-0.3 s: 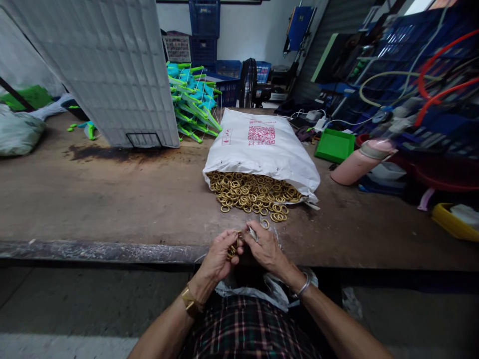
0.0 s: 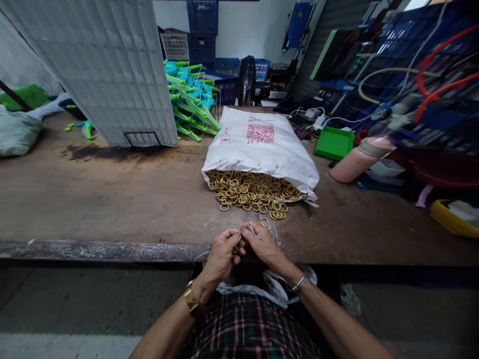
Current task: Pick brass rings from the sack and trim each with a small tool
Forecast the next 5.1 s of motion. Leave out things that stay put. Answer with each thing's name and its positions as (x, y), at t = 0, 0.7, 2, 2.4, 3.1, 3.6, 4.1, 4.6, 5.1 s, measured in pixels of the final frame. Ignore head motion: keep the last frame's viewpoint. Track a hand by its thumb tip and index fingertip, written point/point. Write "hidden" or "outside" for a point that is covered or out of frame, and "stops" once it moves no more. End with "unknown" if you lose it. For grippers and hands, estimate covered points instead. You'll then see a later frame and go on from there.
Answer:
small trimming knife with white handle: (251, 229) (255, 235) (267, 220) (272, 230) (274, 230) (271, 231) (259, 240) (255, 240) (289, 206)
brass ring: hidden hidden (262, 224) (263, 233) (262, 237) (261, 240) (258, 237) (256, 238) (252, 242)
left hand: (241, 233)/(242, 237) (241, 234)/(240, 240) (249, 269)/(247, 268) (261, 245)/(256, 242) (263, 237)/(264, 240) (264, 237)/(260, 245) (258, 234)/(256, 241) (260, 238)/(255, 245) (255, 239)/(253, 241)
right hand: (242, 228)/(245, 237) (249, 236)/(246, 241) (269, 223)/(268, 220) (265, 226)/(262, 231) (265, 230)/(268, 241) (263, 231)/(264, 239) (261, 245)/(255, 247) (265, 245)/(257, 240) (286, 207)/(288, 205)

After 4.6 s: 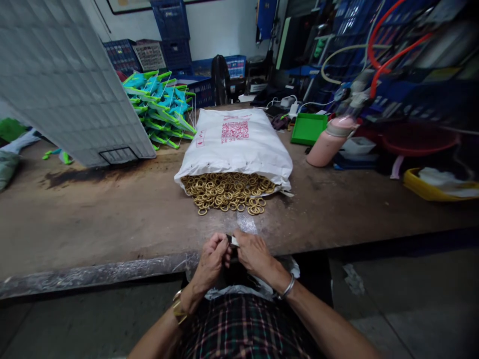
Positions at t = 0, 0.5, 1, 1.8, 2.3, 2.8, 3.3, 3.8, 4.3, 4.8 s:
small trimming knife with white handle: (234, 240) (265, 200) (248, 205) (239, 222) (234, 230) (234, 229) (234, 228) (227, 242) (232, 232) (246, 221)
brass ring: (228, 239) (223, 244) (214, 256) hidden hidden hidden hidden hidden hidden hidden
brass ring: hidden hidden (243, 220) (230, 233) (224, 238) (226, 241) (225, 240) (219, 241) (219, 248) (211, 252)
left hand: (230, 239)/(230, 246) (225, 241)/(225, 242) (217, 237)/(217, 242) (223, 241)/(227, 229) (222, 240)/(226, 244) (223, 239)/(224, 245) (221, 240)/(224, 246) (218, 238)/(219, 245) (215, 248)/(216, 255) (211, 245)/(211, 247)
right hand: (242, 243)/(236, 240) (263, 202)/(265, 199) (247, 208)/(247, 203) (230, 232)/(232, 230) (224, 233)/(230, 242) (226, 234)/(231, 243) (225, 231)/(228, 242) (231, 248)/(226, 250) (237, 237)/(233, 235) (244, 223)/(246, 219)

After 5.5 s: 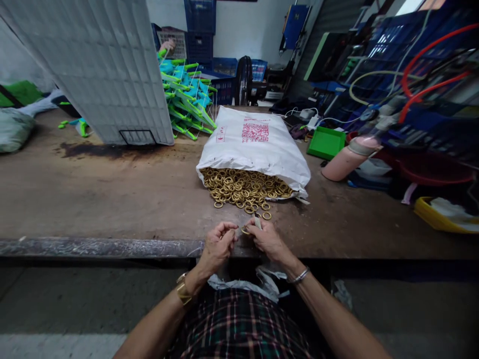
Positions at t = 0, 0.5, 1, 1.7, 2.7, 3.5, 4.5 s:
small trimming knife with white handle: (257, 221) (252, 225) (248, 230) (243, 237) (260, 216) (251, 224) (243, 227)
brass ring: (245, 230) (239, 233) (238, 236) (238, 235) (234, 235) hidden hidden
brass ring: hidden hidden hidden hidden (256, 217) (238, 227) (232, 231)
left hand: (237, 230)/(238, 229) (239, 234)/(241, 238) (239, 234)/(240, 241) (237, 231)/(235, 242) (233, 232)/(237, 240) (230, 232)/(228, 232) (234, 231)/(233, 238)

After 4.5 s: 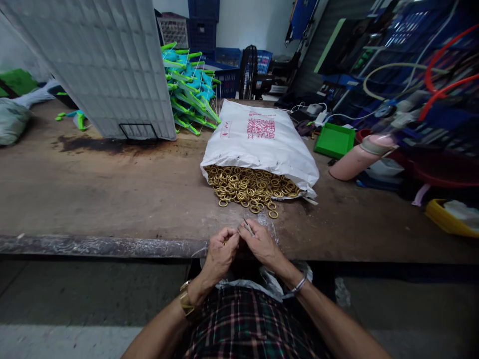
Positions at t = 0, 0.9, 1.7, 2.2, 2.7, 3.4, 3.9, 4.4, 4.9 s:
small trimming knife with white handle: (250, 228) (249, 240) (254, 229) (245, 242) (244, 241) (255, 223) (260, 209) (269, 215) (266, 226)
brass ring: (239, 232) (243, 239) (243, 237) (240, 240) (240, 240) (241, 246) (227, 243) hidden hidden
brass ring: hidden hidden hidden hidden hidden hidden (254, 211) (256, 215) (253, 239)
handful of brass rings: hidden hidden hidden hidden hidden (231, 265) (223, 253) (229, 250) hidden
left hand: (242, 233)/(239, 239) (242, 234)/(238, 241) (242, 238)/(240, 244) (239, 238)/(236, 245) (239, 238)/(236, 246) (238, 242)/(236, 249) (230, 235)/(230, 240) (238, 232)/(234, 238) (247, 242)/(251, 234)
right hand: (240, 227)/(245, 236) (248, 242)/(247, 247) (254, 233)/(250, 236) (250, 247)/(242, 245) (249, 247)/(241, 244) (259, 229)/(254, 225) (261, 212)/(260, 211) (261, 215)/(260, 216) (255, 238)/(252, 231)

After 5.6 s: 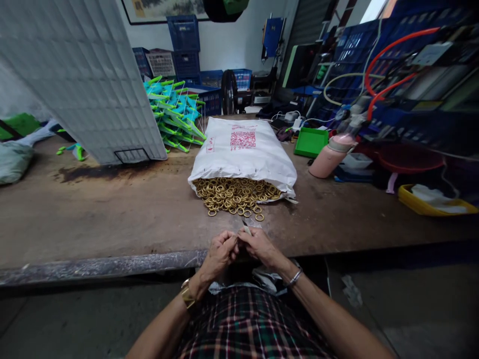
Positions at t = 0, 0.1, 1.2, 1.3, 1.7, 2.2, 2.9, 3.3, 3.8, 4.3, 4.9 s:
small trimming knife with white handle: (247, 228) (248, 227) (253, 228) (262, 219) (246, 238) (245, 240) (262, 215) (258, 219) (254, 227) (254, 231) (253, 233)
brass ring: hidden hidden hidden hidden hidden hidden hidden (255, 224) (243, 237) (242, 244) (242, 244)
left hand: (238, 235)/(237, 243) (238, 234)/(238, 242) (242, 234)/(242, 244) (241, 232)/(240, 242) (241, 231)/(239, 240) (241, 233)/(239, 241) (241, 235)/(242, 243) (238, 244)/(237, 237) (227, 237)/(229, 241) (245, 243)/(244, 244) (242, 243)/(240, 248)
right hand: (238, 233)/(240, 242) (240, 231)/(241, 239) (256, 231)/(252, 231) (263, 224)/(259, 223) (251, 242)/(244, 241) (250, 245)/(242, 243) (261, 216)/(262, 212) (259, 223)/(256, 220) (244, 231)/(242, 232) (242, 233)/(245, 238) (245, 235)/(246, 246)

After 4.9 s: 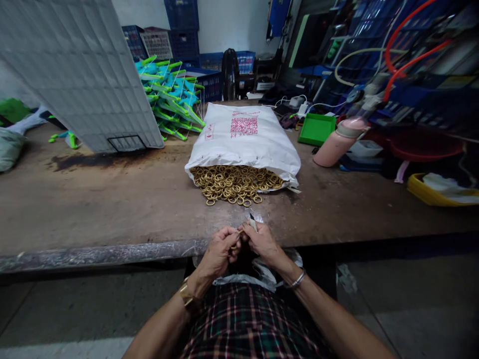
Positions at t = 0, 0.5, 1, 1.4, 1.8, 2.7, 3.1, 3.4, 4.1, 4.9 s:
small trimming knife with white handle: (253, 222) (243, 237) (260, 215) (261, 197) (260, 211) (248, 226) (250, 226) (241, 236) (252, 202) (247, 222)
brass ring: (240, 233) (238, 234) (243, 236) (231, 239) hidden hidden hidden hidden hidden hidden
brass ring: hidden hidden hidden (257, 200) (249, 213) (236, 230) (237, 230) (235, 232) (231, 236) hidden
brass ring: hidden hidden hidden hidden hidden hidden hidden hidden (247, 204) (234, 223)
handful of brass rings: hidden hidden (233, 253) (225, 250) (224, 246) (229, 249) (228, 250) (227, 250) (224, 251) (227, 242)
left hand: (240, 233)/(238, 238) (239, 232)/(237, 237) (240, 237)/(239, 243) (232, 232)/(232, 236) (230, 227)/(231, 232) (235, 229)/(236, 236) (235, 230)/(234, 238) (233, 230)/(233, 239) (229, 229)/(233, 236) (231, 223)/(233, 225)
right hand: (244, 225)/(245, 236) (248, 240)/(241, 241) (263, 218)/(259, 217) (261, 198)/(261, 196) (254, 208)/(253, 210) (238, 226)/(240, 231) (242, 226)/(240, 233) (243, 241)/(236, 240) (250, 203)/(251, 201) (238, 221)/(239, 223)

